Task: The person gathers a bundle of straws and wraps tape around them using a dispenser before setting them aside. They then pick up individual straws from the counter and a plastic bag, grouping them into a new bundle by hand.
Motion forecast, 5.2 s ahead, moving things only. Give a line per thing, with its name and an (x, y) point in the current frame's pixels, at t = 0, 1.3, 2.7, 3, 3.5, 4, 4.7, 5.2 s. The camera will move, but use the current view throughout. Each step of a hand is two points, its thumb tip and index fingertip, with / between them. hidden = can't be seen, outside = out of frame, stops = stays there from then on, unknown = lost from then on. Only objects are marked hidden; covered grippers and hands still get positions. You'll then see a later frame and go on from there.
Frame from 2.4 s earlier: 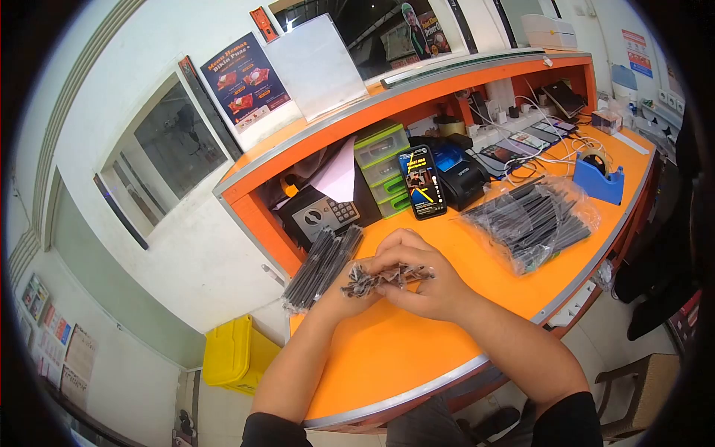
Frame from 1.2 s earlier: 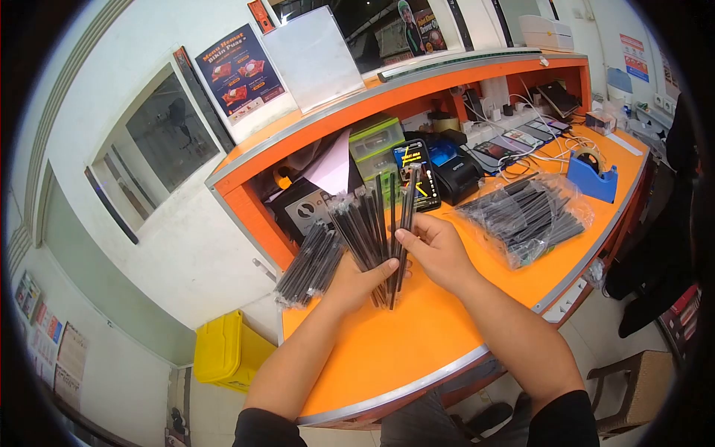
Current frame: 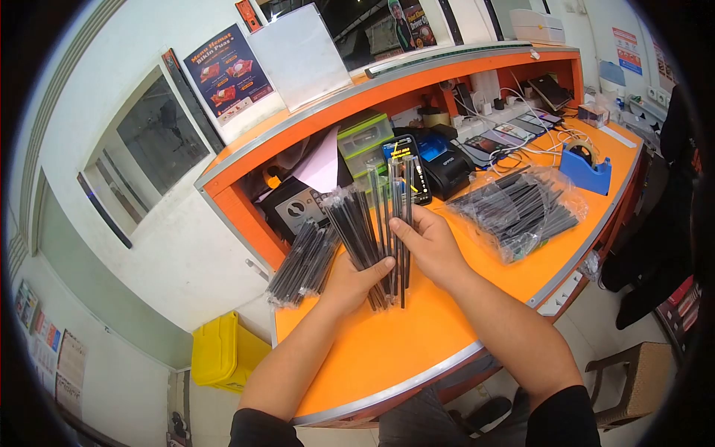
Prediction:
left hand: (391, 257)/(389, 248) (390, 263)/(402, 254) (399, 264)/(406, 253) (399, 263)/(405, 253) (397, 260)/(404, 252) (395, 259)/(404, 255) stops
right hand: (393, 222)/(385, 218) (389, 227)/(392, 221) (392, 223)/(387, 220) (392, 224)/(392, 223) (395, 223)/(392, 222) (400, 215)/(397, 216) (407, 215)/(404, 208) (392, 228)/(394, 221)

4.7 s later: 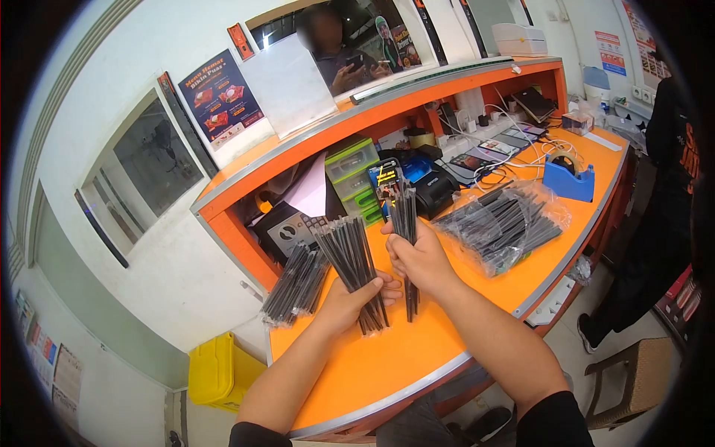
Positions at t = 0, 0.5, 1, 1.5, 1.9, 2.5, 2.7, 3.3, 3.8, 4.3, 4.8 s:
bundle of black wrapped straws: (363, 260) (369, 264) (370, 264) (370, 264) (371, 264) (372, 265) (372, 265) (377, 267) stops
right hand: (390, 237)/(387, 230) (375, 250)/(377, 242) (376, 253)/(379, 243) (380, 249)/(383, 237) (379, 251)/(383, 237) (376, 253)/(376, 240) (377, 253)/(377, 244) (379, 250)/(378, 236) (377, 254)/(377, 245) (381, 255)/(378, 241) (378, 256)/(377, 235)

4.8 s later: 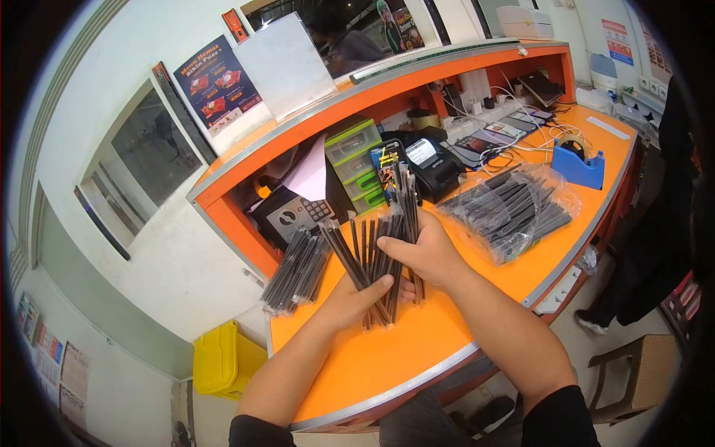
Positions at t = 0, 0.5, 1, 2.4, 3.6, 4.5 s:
bundle of black wrapped straws: (380, 258) (381, 259) (353, 251) (388, 233) (386, 293) (431, 292)
left hand: (391, 277)/(403, 271) (392, 276)/(402, 272) (400, 284)/(393, 269) (405, 279)/(395, 259) (399, 289)/(401, 271) (406, 302)/(405, 291)
right hand: (380, 242)/(379, 219) (380, 243)/(379, 226) (352, 276)/(356, 234) (378, 250)/(421, 177) (401, 289)/(415, 279) (600, 157)/(608, 149)

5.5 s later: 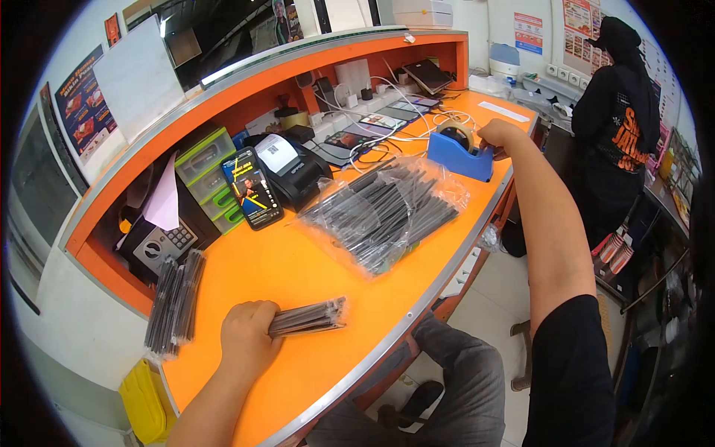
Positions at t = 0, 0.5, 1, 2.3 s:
right hand: (476, 131)/(482, 147) (489, 129)/(489, 135) (517, 135)/(511, 140) (511, 149)/(511, 152)

